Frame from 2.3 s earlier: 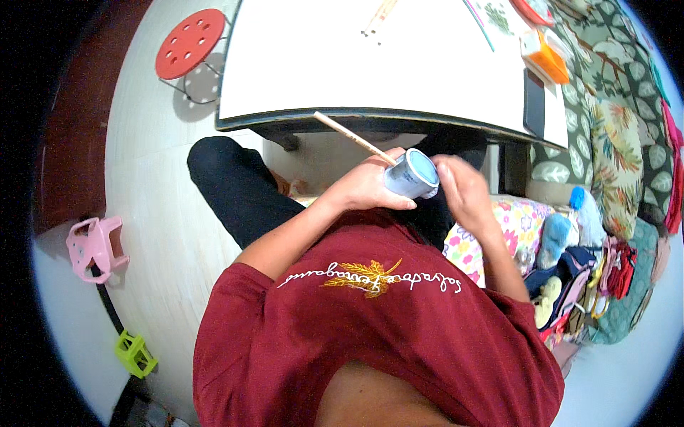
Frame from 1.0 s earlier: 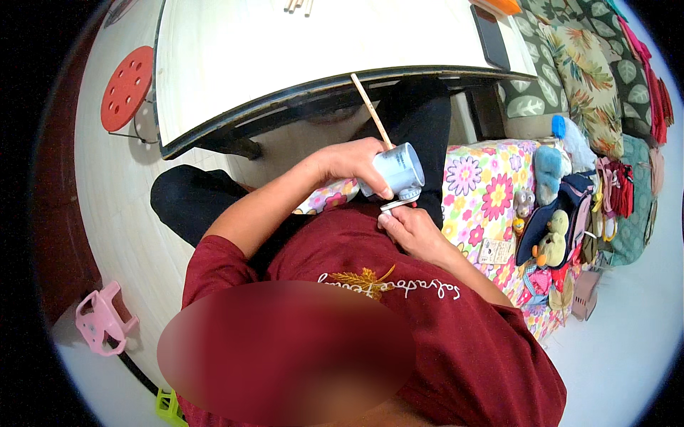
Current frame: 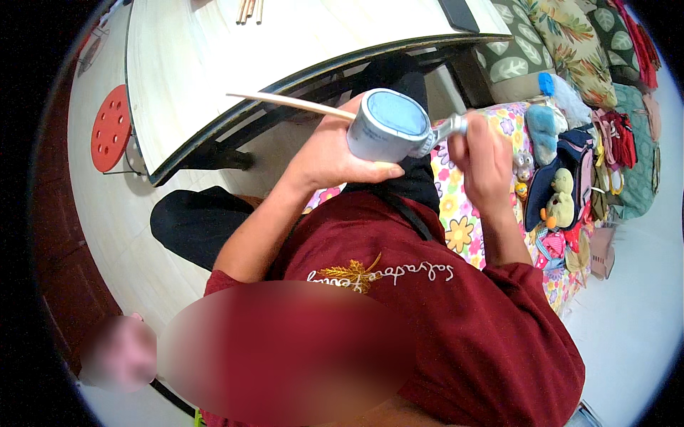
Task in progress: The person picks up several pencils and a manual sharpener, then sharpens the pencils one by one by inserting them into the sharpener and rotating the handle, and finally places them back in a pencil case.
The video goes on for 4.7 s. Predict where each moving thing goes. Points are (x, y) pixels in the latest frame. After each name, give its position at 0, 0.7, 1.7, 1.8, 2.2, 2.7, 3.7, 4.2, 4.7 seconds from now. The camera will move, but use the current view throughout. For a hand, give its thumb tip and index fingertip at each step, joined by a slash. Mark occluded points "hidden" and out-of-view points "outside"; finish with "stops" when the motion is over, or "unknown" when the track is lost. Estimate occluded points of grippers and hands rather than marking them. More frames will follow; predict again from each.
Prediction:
blue hand-crank pencil sharpener: (387, 128) (352, 140) (289, 124) (276, 111) (220, 63) (204, 61) (195, 53) stops
plain wooden pencil: (293, 102) (266, 143) outside outside outside outside outside stops
left hand: (398, 174)/(396, 110) (366, 178)/(358, 128) (316, 155)/(293, 112) (308, 143)/(285, 101) (260, 85)/(229, 59) (236, 76)/(202, 58) unknown
right hand: (462, 122)/(453, 150) (382, 97)/(382, 108) outside outside outside outside (351, 3)/outside outside (278, 17)/outside

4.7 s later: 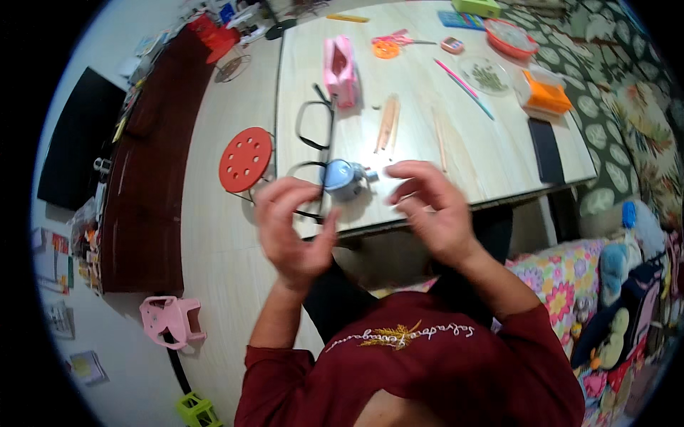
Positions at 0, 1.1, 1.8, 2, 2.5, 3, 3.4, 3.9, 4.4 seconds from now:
plain wooden pencil: (440, 142) (440, 142) (440, 142) (440, 142) (440, 142) (440, 142) (440, 142) (433, 138) (409, 203)
black-framed eyeglasses: (315, 156) (410, 275) (456, 364) (461, 395) outside hidden hidden hidden hidden
left hand: (329, 207)/(312, 188) (377, 261)/(380, 253) (350, 364)/(363, 347) (347, 415)/(359, 389) outside outside (255, 311)/(238, 264) (369, 234)/(368, 220) (400, 190)/(412, 180)
right hand: (402, 196)/(399, 172) (454, 256)/(440, 252) (542, 330)/(526, 312) (548, 373)/(537, 353) (601, 338)/(597, 322) (621, 368)/(629, 349) (484, 151)/(493, 127) (450, 166)/(456, 166) (422, 241)/(430, 236)

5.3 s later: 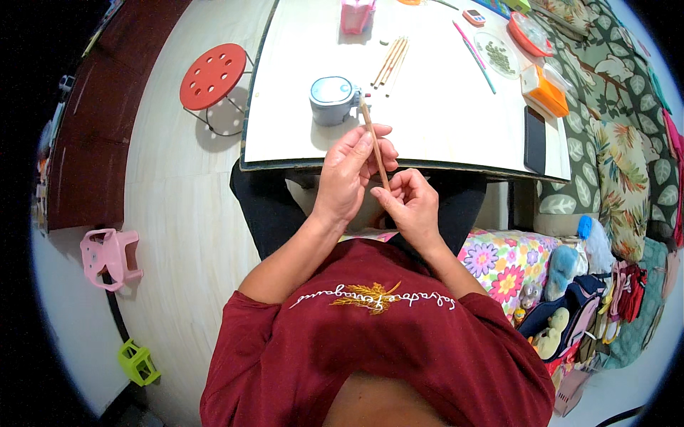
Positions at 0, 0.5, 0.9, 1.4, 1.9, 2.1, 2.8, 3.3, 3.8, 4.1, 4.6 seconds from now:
blue hand-crank pencil sharpener: (333, 99) (333, 99) (333, 98) (344, 101) (344, 133) (350, 134) (349, 145) (347, 155) (353, 147) (330, 162) (295, 150)
plain wooden pencil: (375, 144) (293, 171) (282, 173) (264, 149) (267, 155) (268, 159) (285, 159) (286, 166) (279, 151) (252, 184) (219, 178)
left hand: (365, 132)/(384, 128) (284, 155)/(308, 144) (275, 157)/(296, 141) (265, 157)/(265, 138) (269, 157)/(269, 146) (273, 157)/(276, 146) (292, 162)/(289, 149) (290, 171)/(285, 162) (260, 181)/(198, 110) (350, 201)/(323, 134) (323, 175)/(305, 143)
right hand: (375, 192)/(389, 188) (335, 111)/(350, 63) (323, 116)/(328, 70) (334, 131)/(330, 76) (343, 160)/(329, 94) (348, 161)/(334, 95) (349, 168)/(333, 110) (346, 180)/(331, 118) (349, 174)/(342, 109) (330, 192)/(319, 121) (354, 177)/(356, 172)

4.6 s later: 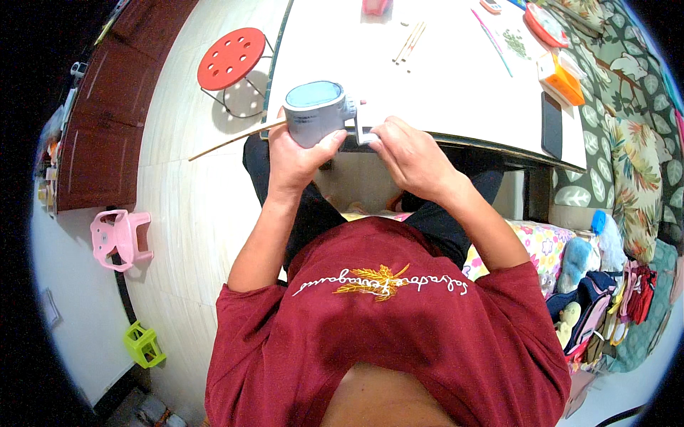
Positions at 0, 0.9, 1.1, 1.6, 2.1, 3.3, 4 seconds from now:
blue hand-crank pencil sharpener: (317, 113) (322, 129) (311, 121) (310, 122) (324, 119) (385, 147) (319, 82)
plain wooden pencil: (239, 137) (249, 142) (241, 137) (244, 136) (247, 140) (420, 9) (423, 19)
left hand: (345, 138)/(327, 108) (343, 150)/(336, 121) (332, 141)/(333, 110) (328, 137)/(329, 103) (353, 146)/(336, 116) (392, 176)/(382, 135) (340, 96)/(323, 73)
right hand: (376, 141)/(378, 137) (377, 106)/(378, 123) (362, 112)/(369, 117) (359, 112)/(363, 119) (380, 122)/(378, 144) outside (434, 12)/(420, 9)

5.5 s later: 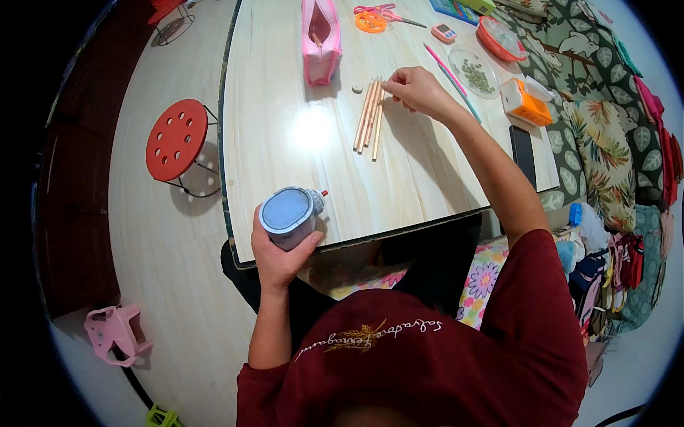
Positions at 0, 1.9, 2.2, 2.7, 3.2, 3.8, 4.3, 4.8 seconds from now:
blue hand-crank pencil sharpener: (290, 217) (307, 206) (352, 223) (369, 247) (368, 261) (343, 268) (327, 281) (355, 286)
wooden pencil with red marks: (373, 114) (389, 80) (348, 223) (438, 318) (331, 312) (268, 300) (258, 303) (282, 316)
plain wooden pencil: (379, 121) (394, 127) stops
left hand: (318, 234)/(286, 203) (330, 226)/(300, 193) (362, 253)/(342, 206) (373, 274)/(359, 224) (374, 276)/(360, 248) (372, 301)/(347, 244) (357, 296)/(337, 256) (376, 316)/(348, 268)
right hand: (381, 84)/(390, 91) (395, 109)/(406, 108) (413, 208)/(402, 189) (456, 277)/(463, 254) (327, 366)/(338, 315) (403, 239)/(385, 216) (389, 287)/(386, 274) (384, 262)/(384, 259)

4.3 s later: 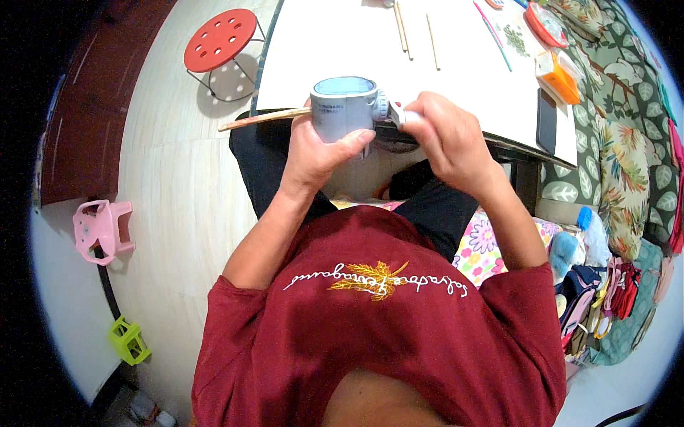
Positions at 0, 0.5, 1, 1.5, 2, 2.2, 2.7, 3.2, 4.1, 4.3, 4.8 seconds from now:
blue hand-crank pencil sharpener: (345, 110) (369, 140) (406, 178) (468, 205) (456, 205) (461, 204) (472, 203) (483, 216) (477, 214) stops
wooden pencil with red marks: (266, 116) (283, 142) (347, 148) (460, 158) (461, 156) (463, 157) (469, 155) (477, 164) (473, 159) (480, 158) (482, 165)
left hand: (370, 137)/(360, 103) (383, 172)/(367, 121) (410, 205)/(412, 163) (468, 223)/(468, 212) (456, 217)/(457, 211) (458, 218)/(458, 213) (472, 217)/(469, 211) (476, 233)/(481, 220) (477, 229)/(477, 217) (477, 221)/(475, 212) (478, 223)/(474, 218)
right hand: (408, 125)/(408, 115) (404, 122)/(404, 127) (422, 182)/(416, 196) (506, 228)/(488, 239) (445, 229)/(434, 237) (445, 242)/(445, 243) (501, 225)/(485, 232) (497, 252)/(479, 266) (463, 247)/(450, 254) (464, 238)/(458, 242) (478, 241)/(472, 249)

